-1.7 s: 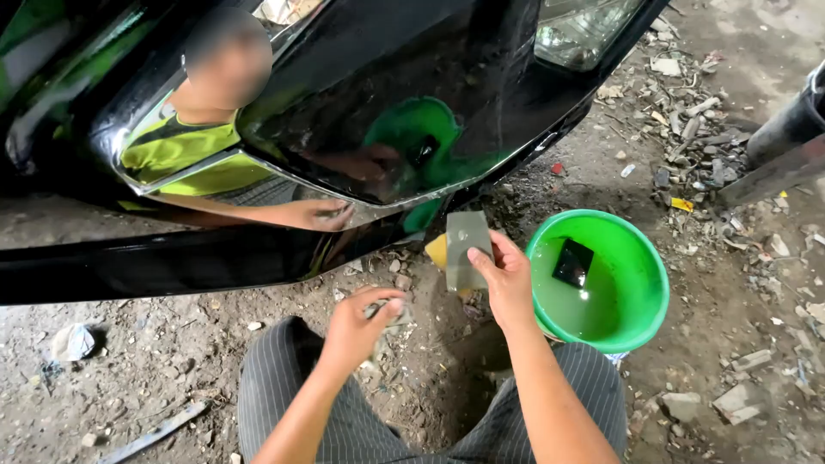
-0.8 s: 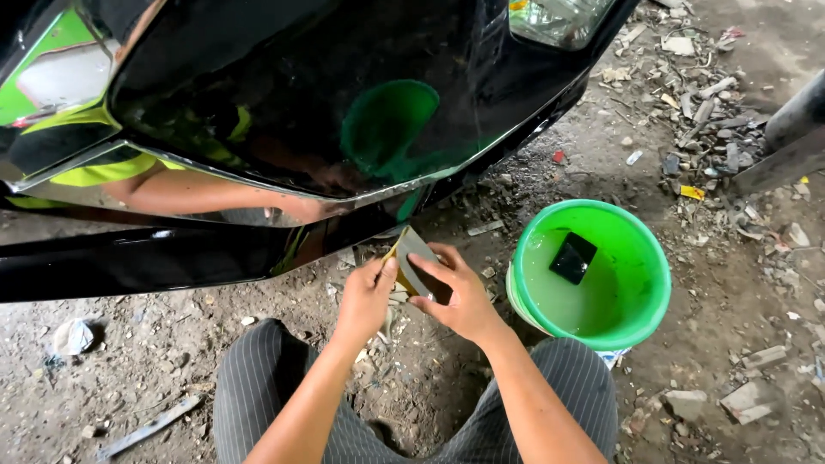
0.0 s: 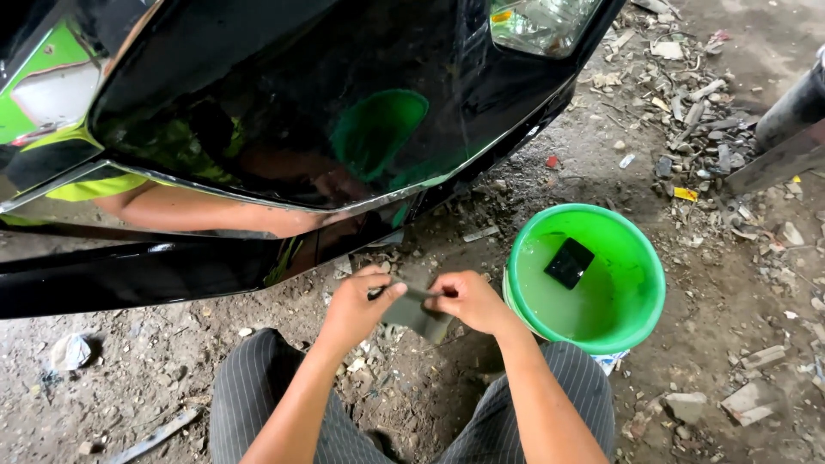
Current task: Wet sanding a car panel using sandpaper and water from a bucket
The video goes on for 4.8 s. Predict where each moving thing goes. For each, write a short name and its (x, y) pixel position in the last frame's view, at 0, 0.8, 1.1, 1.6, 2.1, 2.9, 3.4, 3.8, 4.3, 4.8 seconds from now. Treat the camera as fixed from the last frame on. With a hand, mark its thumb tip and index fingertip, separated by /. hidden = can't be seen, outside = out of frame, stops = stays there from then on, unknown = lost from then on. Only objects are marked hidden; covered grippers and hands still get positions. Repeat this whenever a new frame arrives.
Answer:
grey sandpaper wrapped around a yellow sanding pad: (415, 312) (406, 304) (407, 308) (398, 145) (355, 154) (495, 237) (547, 268) (369, 257) (330, 224) hidden
off-white cloth rag: hidden hidden hidden (194, 273) (141, 227) (155, 227) (133, 222) (101, 214) (126, 108) (88, 99)
left hand: (406, 288)/(396, 289) (375, 275)/(377, 279) (380, 278)/(380, 285) (218, 276)/(199, 291) (117, 215)/(121, 223) (121, 211)/(101, 213) (141, 284)/(132, 288) (59, 200)/(38, 206) (45, 70)/(63, 71) (25, 64)/(31, 45)
right hand: (426, 305)/(432, 307) (423, 274)/(393, 271) (413, 297)/(395, 285) (417, 193)/(409, 151) (346, 205)/(325, 182) (543, 317)/(545, 322) (554, 287)/(560, 261) (354, 287)/(400, 250) (277, 245)/(337, 234) (279, 251)/(330, 244)

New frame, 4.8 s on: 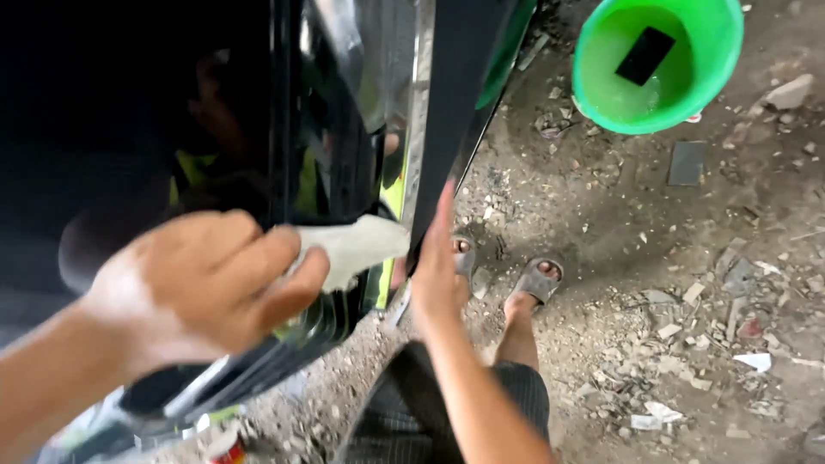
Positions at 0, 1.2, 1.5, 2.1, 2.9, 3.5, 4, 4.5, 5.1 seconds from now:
off-white cloth rag: (346, 250) (368, 172) (291, 237) (272, 262) (295, 253) (274, 279) (264, 267) (230, 280) (228, 277)
left hand: (313, 254)/(313, 247) (315, 189)/(330, 169) (229, 244)/(230, 242) (210, 280)/(214, 266) (230, 277)/(238, 259) (209, 284)/(214, 275) (202, 279)/(189, 292) (156, 291)/(145, 314) (155, 289)/(160, 320)
right hand: (433, 226)/(451, 191) (483, 143)/(499, 114) (480, 158)/(490, 124) (503, 90)/(524, 63) (460, 156)/(475, 105) (473, 143)/(469, 102) (456, 194)/(461, 153) (461, 148)/(465, 112) (462, 152)/(463, 112)

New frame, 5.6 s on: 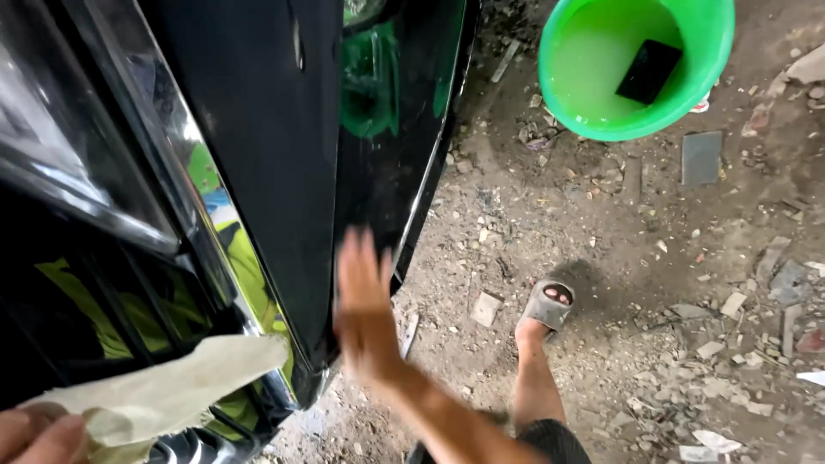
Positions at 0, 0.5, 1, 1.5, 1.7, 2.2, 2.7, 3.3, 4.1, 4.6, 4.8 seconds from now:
grey sandpaper wrapped around a yellow sanding pad: hidden (387, 228) (391, 236) (388, 244) (385, 232) (371, 273) (395, 231) (412, 262) (374, 274) (376, 256) (376, 248)
off-white cloth rag: (161, 392) (184, 388) (175, 370) (187, 367) (183, 353) (185, 360) (188, 371) (209, 354) (196, 346) (198, 339) (192, 344)
left hand: (77, 435)/(69, 457) (108, 445)/(108, 415) (118, 399)/(105, 382) (130, 396)/(112, 371) (123, 395)/(107, 355) (125, 403)/(110, 366) (124, 400)/(115, 379) (156, 389)/(144, 362) (144, 378)/(126, 350) (133, 378)/(118, 352) (131, 385)/(118, 357)
right hand: (345, 294)/(348, 238) (376, 261)/(396, 213) (377, 284)/(373, 272) (375, 280)/(384, 238) (381, 267)/(390, 217) (370, 300)/(385, 250) (394, 241)/(408, 206) (414, 280)/(417, 263) (366, 312)/(371, 305) (371, 257)/(373, 204) (365, 321)/(363, 247)

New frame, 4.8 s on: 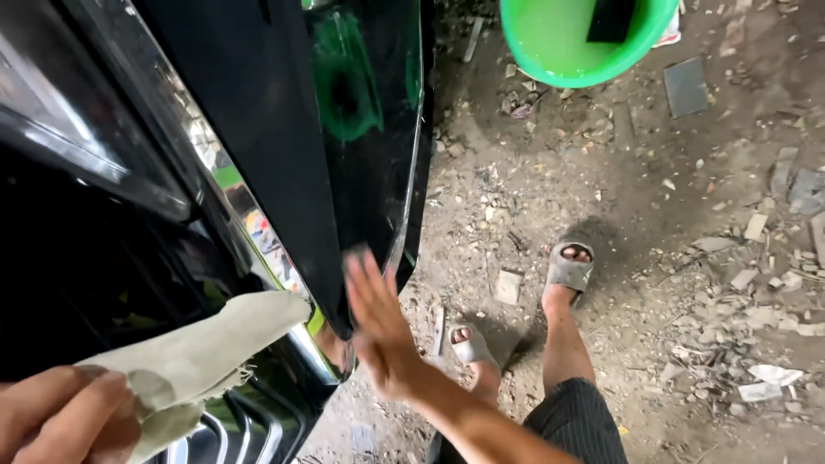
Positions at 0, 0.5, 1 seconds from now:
grey sandpaper wrapped around a yellow sanding pad: (357, 237) (353, 214) (381, 221)
right hand: (351, 306)/(343, 237) (359, 273)/(356, 222) (377, 263)/(386, 213)

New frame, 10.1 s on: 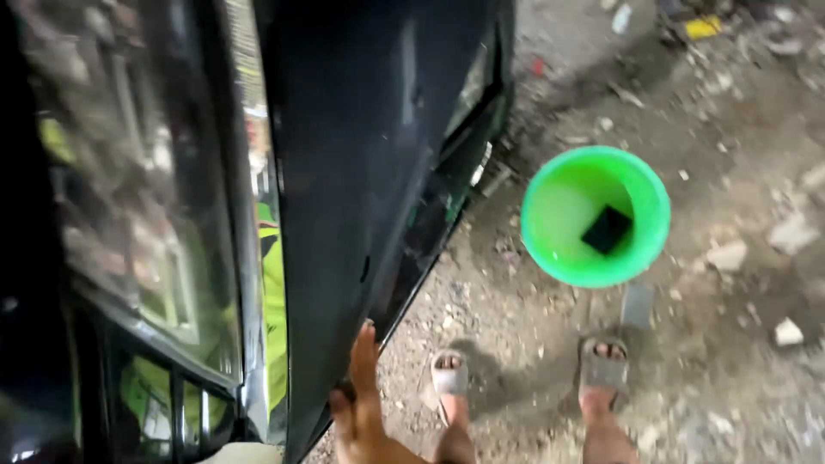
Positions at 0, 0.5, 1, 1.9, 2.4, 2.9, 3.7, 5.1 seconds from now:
grey sandpaper wrapped around a yellow sanding pad: hidden (412, 236) (415, 243) (583, 213) (605, 188) (601, 195) (592, 198) (572, 216)
off-white cloth rag: hidden hidden (337, 448) (588, 260) (522, 268) (463, 279) (332, 304) hidden
right hand: (332, 381)/(361, 317) (381, 282)/(403, 242) (398, 279)/(412, 248) (588, 212)/(593, 209) (620, 191)/(625, 187) (617, 203)/(608, 190) (605, 205)/(602, 194) (582, 220)/(584, 206)

